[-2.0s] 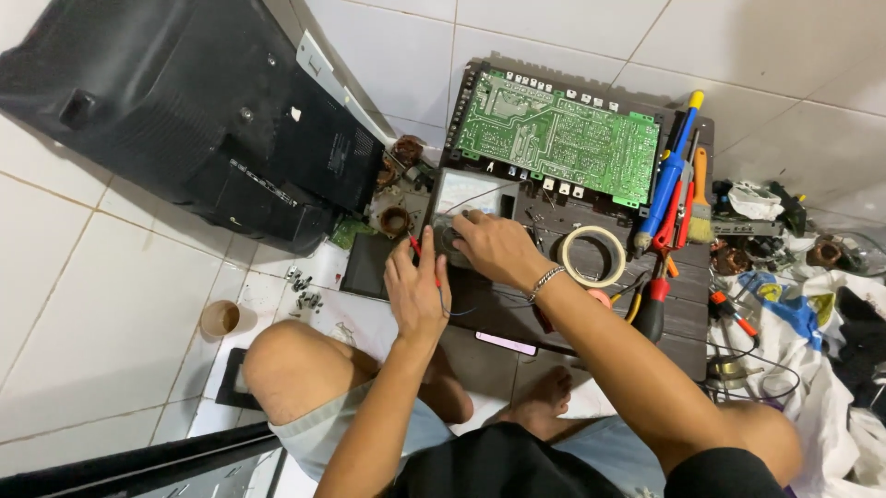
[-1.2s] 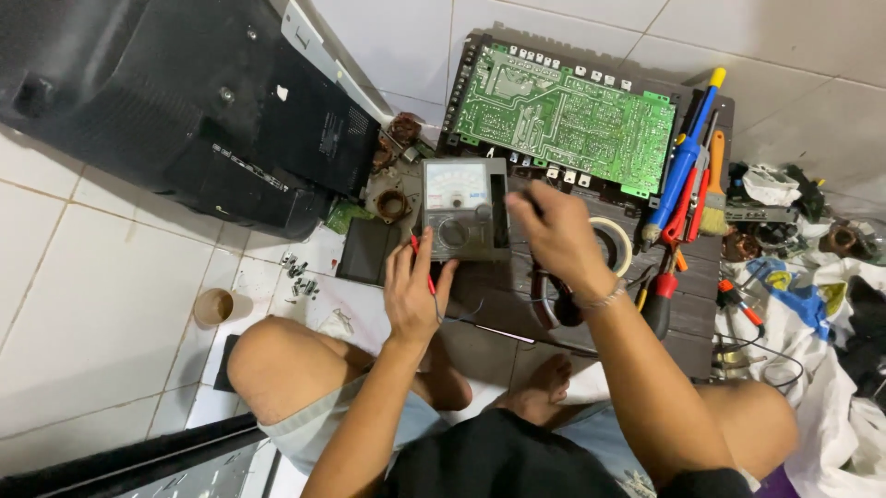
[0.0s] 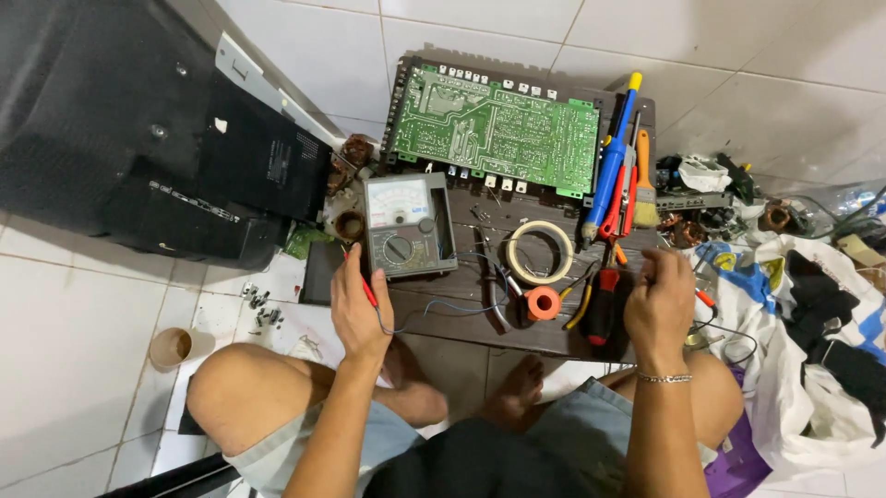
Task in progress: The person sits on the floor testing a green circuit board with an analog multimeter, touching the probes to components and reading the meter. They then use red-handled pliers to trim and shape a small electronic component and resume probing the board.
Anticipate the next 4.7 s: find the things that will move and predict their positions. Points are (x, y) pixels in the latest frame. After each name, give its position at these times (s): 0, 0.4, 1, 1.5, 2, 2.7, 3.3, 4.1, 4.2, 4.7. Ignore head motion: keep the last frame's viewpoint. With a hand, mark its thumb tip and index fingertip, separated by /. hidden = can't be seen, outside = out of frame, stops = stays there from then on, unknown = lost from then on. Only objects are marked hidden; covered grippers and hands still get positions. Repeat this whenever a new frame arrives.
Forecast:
red multimeter probe: (367, 289) (369, 288) (368, 290) (371, 250) (382, 248) stops
black multimeter probe: (564, 252) (474, 208) (412, 202) (454, 220) (475, 204) (460, 210) stops
left hand: (378, 271)/(358, 245) (375, 266)/(364, 235) (375, 267)/(363, 235) (386, 241)/(375, 213) (396, 235)/(388, 228) (397, 238)/(391, 233) stops
right hand: (641, 268)/(639, 254) (478, 222)/(487, 207) (401, 213)/(422, 209) (479, 183)/(440, 205) (450, 192)/(444, 187) (427, 213)/(425, 213) (426, 216)/(426, 219) (426, 215)/(425, 219) (427, 214)/(424, 215) (429, 212)/(425, 211)

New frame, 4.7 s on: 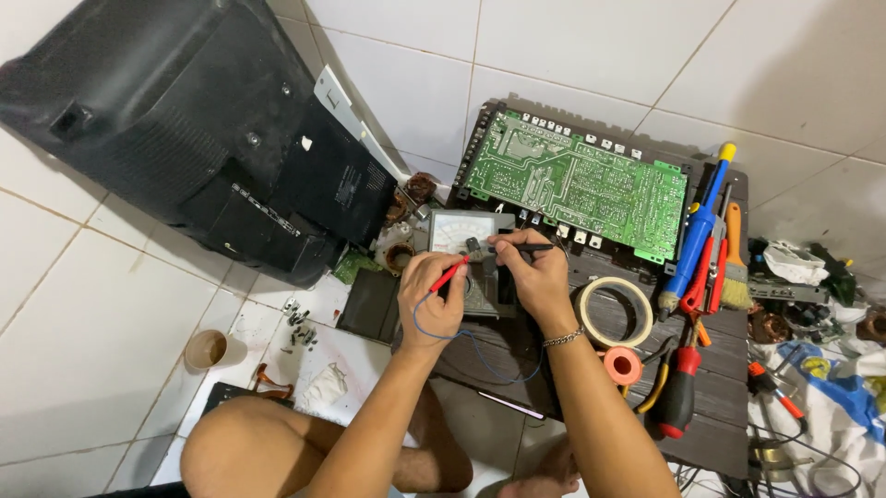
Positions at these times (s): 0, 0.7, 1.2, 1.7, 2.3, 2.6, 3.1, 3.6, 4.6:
right hand: (497, 245)/(493, 243) (497, 243)/(494, 242) (498, 243)/(495, 243) (498, 244)/(494, 243) (495, 246)/(494, 249) (494, 246)/(493, 250) (492, 249)/(491, 255) (491, 249)/(492, 259) (490, 250)/(491, 263)

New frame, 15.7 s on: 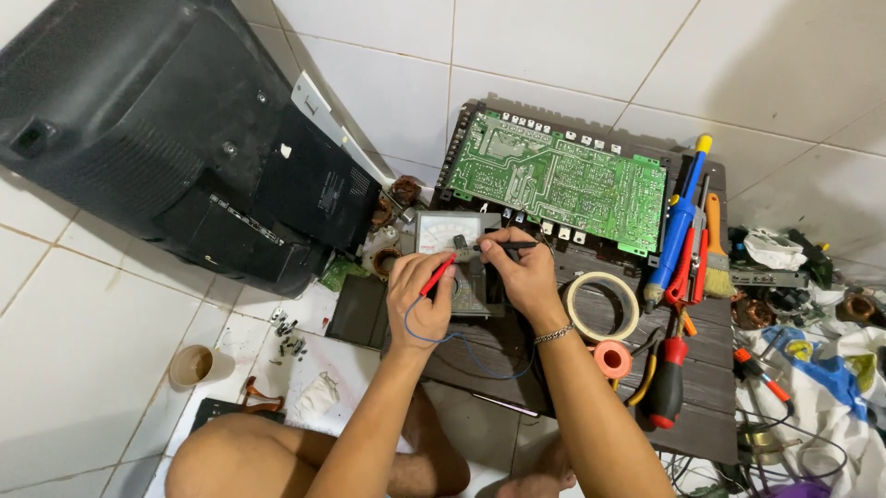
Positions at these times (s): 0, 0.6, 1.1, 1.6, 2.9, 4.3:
black multimeter probe: (515, 245) (516, 244) (515, 246) (512, 248) (524, 239) (579, 271)
left hand: (453, 265)/(453, 253) (454, 265)/(452, 254) (453, 263)/(451, 251) (455, 265)/(454, 253) (456, 267)/(454, 250) (538, 284)/(555, 252)
right hand: (486, 245)/(481, 246) (485, 243)/(480, 242) (484, 245)/(480, 246) (482, 249)/(478, 251) (514, 231)/(497, 236) (646, 211)/(654, 193)

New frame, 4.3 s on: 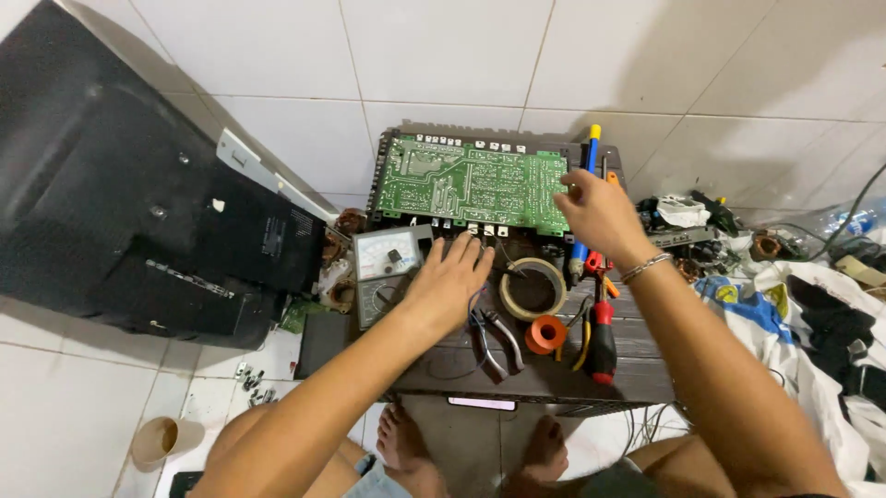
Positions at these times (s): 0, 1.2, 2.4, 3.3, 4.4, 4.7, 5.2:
small black transistor: (393, 256) hidden (477, 146) (472, 151) (480, 150) (481, 151) (484, 144)
red utility knife: hidden (573, 205) (518, 157) (505, 169) (659, 192) (627, 212) (643, 183)
left hand: (474, 283)/(484, 251) (450, 202)/(445, 196) (480, 150)/(479, 148) (472, 159)/(474, 159) (484, 160)/(480, 155) (486, 160)/(482, 154) (481, 153)/(480, 148)
right hand: (556, 200)/(562, 184) (572, 198)/(572, 178) (508, 156)/(505, 140) (491, 163)/(491, 159) (635, 155)/(656, 156) (606, 195)/(625, 188) (624, 147)/(631, 148)

